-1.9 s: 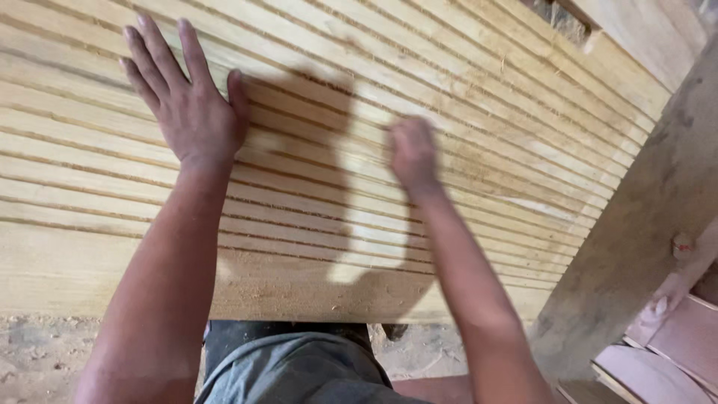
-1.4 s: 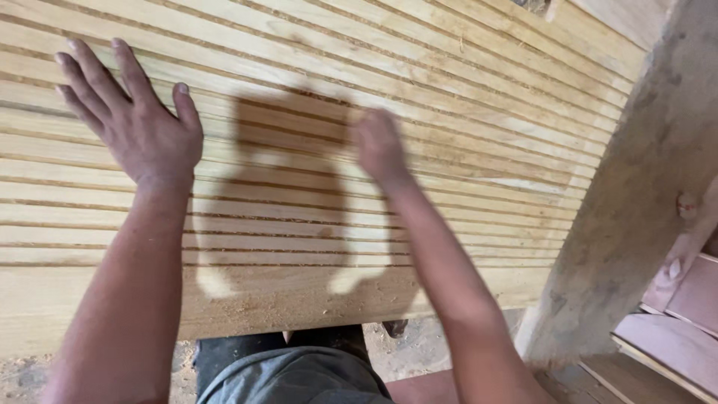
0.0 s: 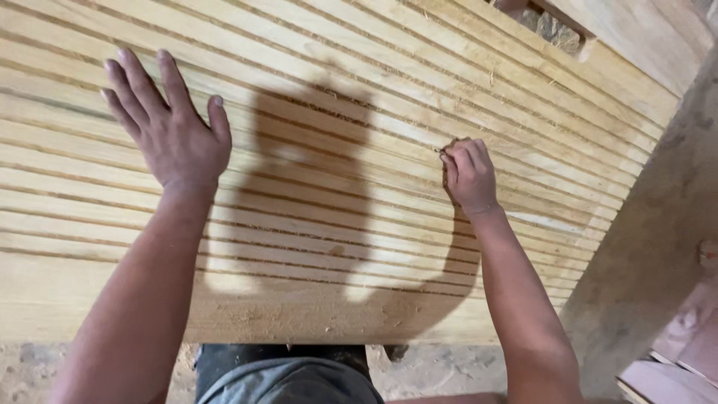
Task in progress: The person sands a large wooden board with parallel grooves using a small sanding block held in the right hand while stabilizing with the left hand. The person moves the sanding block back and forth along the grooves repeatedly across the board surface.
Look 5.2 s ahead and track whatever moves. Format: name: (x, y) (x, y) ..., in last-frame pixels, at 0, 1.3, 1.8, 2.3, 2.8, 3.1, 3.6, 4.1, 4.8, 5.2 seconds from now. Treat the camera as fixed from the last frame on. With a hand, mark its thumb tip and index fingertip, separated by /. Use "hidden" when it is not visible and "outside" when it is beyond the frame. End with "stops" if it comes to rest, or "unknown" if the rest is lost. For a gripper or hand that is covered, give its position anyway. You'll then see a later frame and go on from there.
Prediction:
small sanding block: (444, 149) (401, 127) (371, 116) (331, 109) (324, 102) (383, 122) (354, 109) (369, 118) (258, 85) (258, 95)
left hand: (220, 93)/(162, 49) (213, 89)/(157, 42) (220, 88)/(164, 33) (192, 92)/(142, 37) (73, 67)/outside (68, 61)/outside (66, 56)/outside (60, 52)/outside (67, 72)/outside (78, 74)/(4, 32)
right hand: (447, 149)/(453, 150) (407, 142)/(411, 146) (372, 129)/(372, 134) (338, 119)/(333, 116) (333, 118)/(333, 110) (386, 135)/(382, 137) (359, 117)/(363, 117) (364, 123)/(368, 124) (261, 92)/(260, 97) (249, 90)/(258, 97)

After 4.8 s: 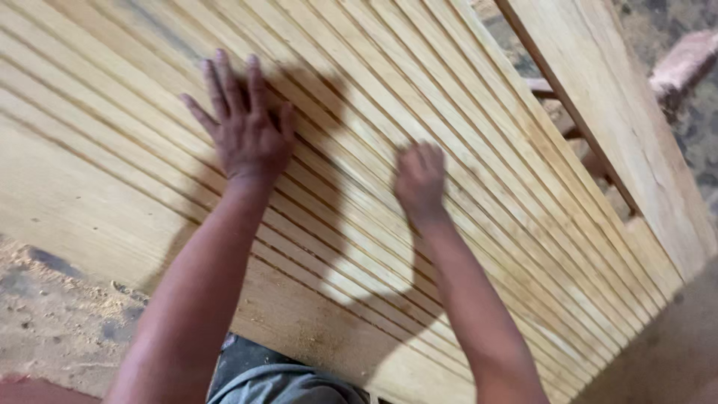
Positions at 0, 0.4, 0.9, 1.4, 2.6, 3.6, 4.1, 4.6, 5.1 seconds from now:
small sanding block: (405, 149) (410, 159) (342, 94) (322, 75) (408, 154) (381, 123) (406, 143) (417, 158) (442, 183)
left hand: (288, 100)/(253, 57) (291, 102)/(257, 58) (290, 107)/(248, 63) (288, 107)/(245, 63) (286, 105)/(247, 60) (286, 100)/(246, 56) (278, 92)/(236, 49) stops
right hand: (405, 155)/(403, 158) (405, 154)/(407, 160) (346, 95)/(341, 100) (325, 80)/(321, 85) (407, 149)/(406, 158) (376, 116)/(375, 134) (404, 144)/(403, 152) (417, 161)/(417, 168) (443, 186)/(441, 189)

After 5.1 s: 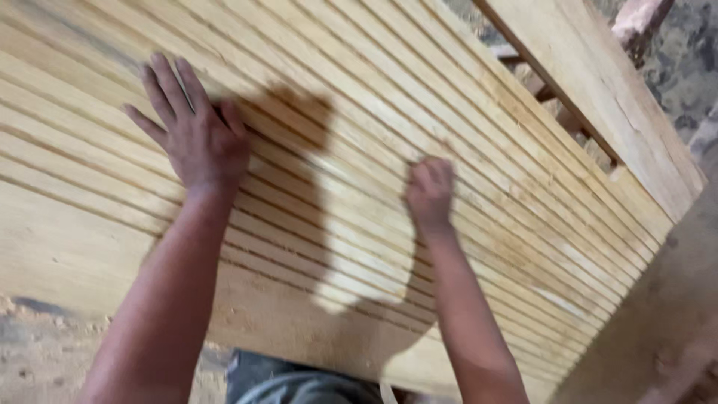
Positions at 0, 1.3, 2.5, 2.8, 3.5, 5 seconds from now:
small sanding block: (414, 166) (421, 163) (431, 180) (419, 171) (396, 150) (399, 153)
left hand: (229, 98)/(176, 56) (227, 97)/(170, 55) (216, 97)/(160, 55) (218, 94)/(160, 51) (218, 96)/(163, 53) (219, 92)/(166, 50)
right hand: (416, 170)/(414, 172) (427, 171)/(426, 172) (424, 171)/(427, 179) (416, 170)/(418, 176) (405, 160)/(405, 168) (403, 155)/(406, 163)

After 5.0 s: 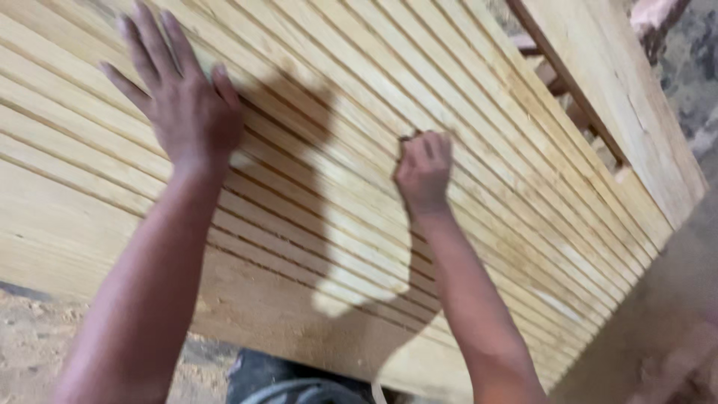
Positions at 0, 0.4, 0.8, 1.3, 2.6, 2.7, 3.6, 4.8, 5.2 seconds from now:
small sanding block: (407, 139) (391, 126) (415, 149) (367, 102) (445, 182) (424, 160) (421, 155) (395, 147) (372, 147)
left hand: (219, 62)/(162, 11) (222, 70)/(166, 19) (223, 72)/(168, 21) (223, 61)/(160, 12) (362, 126)/(337, 79) (362, 127)/(336, 80) (354, 126)/(334, 80) (367, 159)/(346, 115) (360, 157)/(332, 110)
right hand: (411, 141)/(413, 151) (386, 129)/(389, 136) (411, 154)/(410, 159) (373, 110)/(372, 113) (440, 175)/(443, 180) (424, 160)/(425, 168) (422, 167)/(422, 172) (400, 155)/(404, 155) (376, 148)/(379, 149)

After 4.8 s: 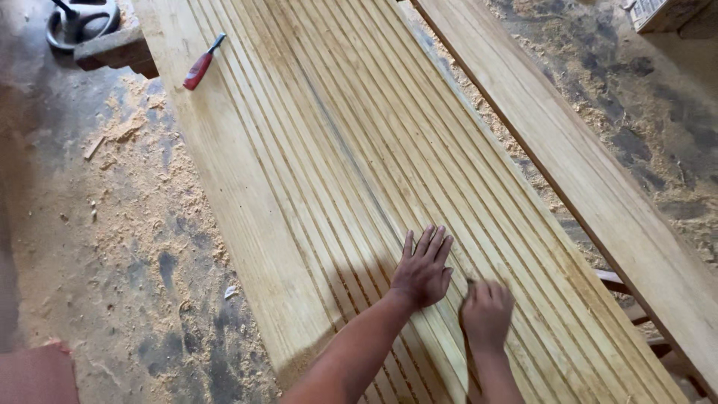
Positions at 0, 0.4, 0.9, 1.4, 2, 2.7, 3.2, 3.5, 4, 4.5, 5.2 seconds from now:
small sanding block: (472, 283) (454, 273) (464, 267) (470, 270) (485, 291) (459, 245) (476, 267) (468, 259) (473, 265) (469, 258) (501, 314)
left hand: (450, 270)/(448, 235) (443, 274)/(437, 235) (436, 243)/(436, 210) (438, 240)/(435, 208) (436, 238)/(435, 206) (441, 243)/(438, 209) (442, 240)/(439, 209) (446, 240)/(444, 209) (444, 242)/(442, 208) (444, 242)/(443, 210) (437, 241)/(439, 213)
right hand: (474, 291)/(477, 292) (458, 275)/(459, 277) (466, 274)/(464, 277) (474, 283)/(472, 290) (482, 285)/(481, 289) (464, 260)/(463, 261) (473, 269)/(467, 272) (474, 268)/(468, 273) (479, 273)/(474, 279) (470, 267)/(471, 271) (499, 312)/(494, 322)

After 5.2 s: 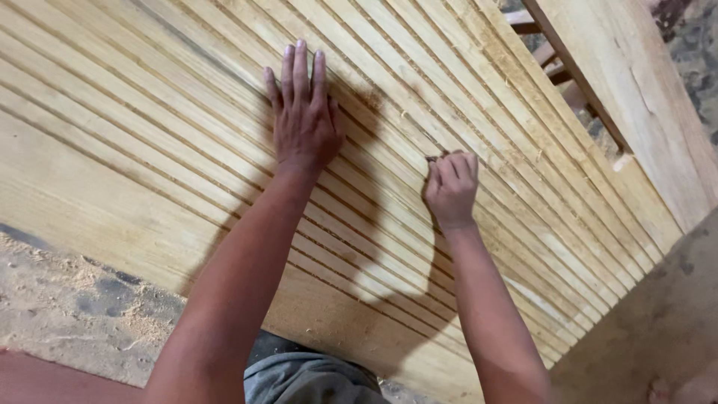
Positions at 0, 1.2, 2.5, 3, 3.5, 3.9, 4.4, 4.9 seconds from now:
small sanding block: (434, 159) (364, 80) (425, 131) (511, 224) (515, 223) (529, 245) (521, 237) (506, 212)
left hand: (332, 101)/(316, 56) (297, 92)/(259, 39) (304, 80)/(264, 29) (445, 171)/(428, 126) (451, 177)/(433, 133) (451, 180)/(436, 136) (447, 177)/(434, 134) (438, 174)/(423, 132)
right hand: (432, 159)/(429, 172) (365, 91)/(362, 92) (425, 138)/(424, 146) (508, 222)/(510, 228) (514, 220)/(513, 230) (523, 239)/(524, 244) (519, 232)/(522, 239) (505, 211)/(501, 218)

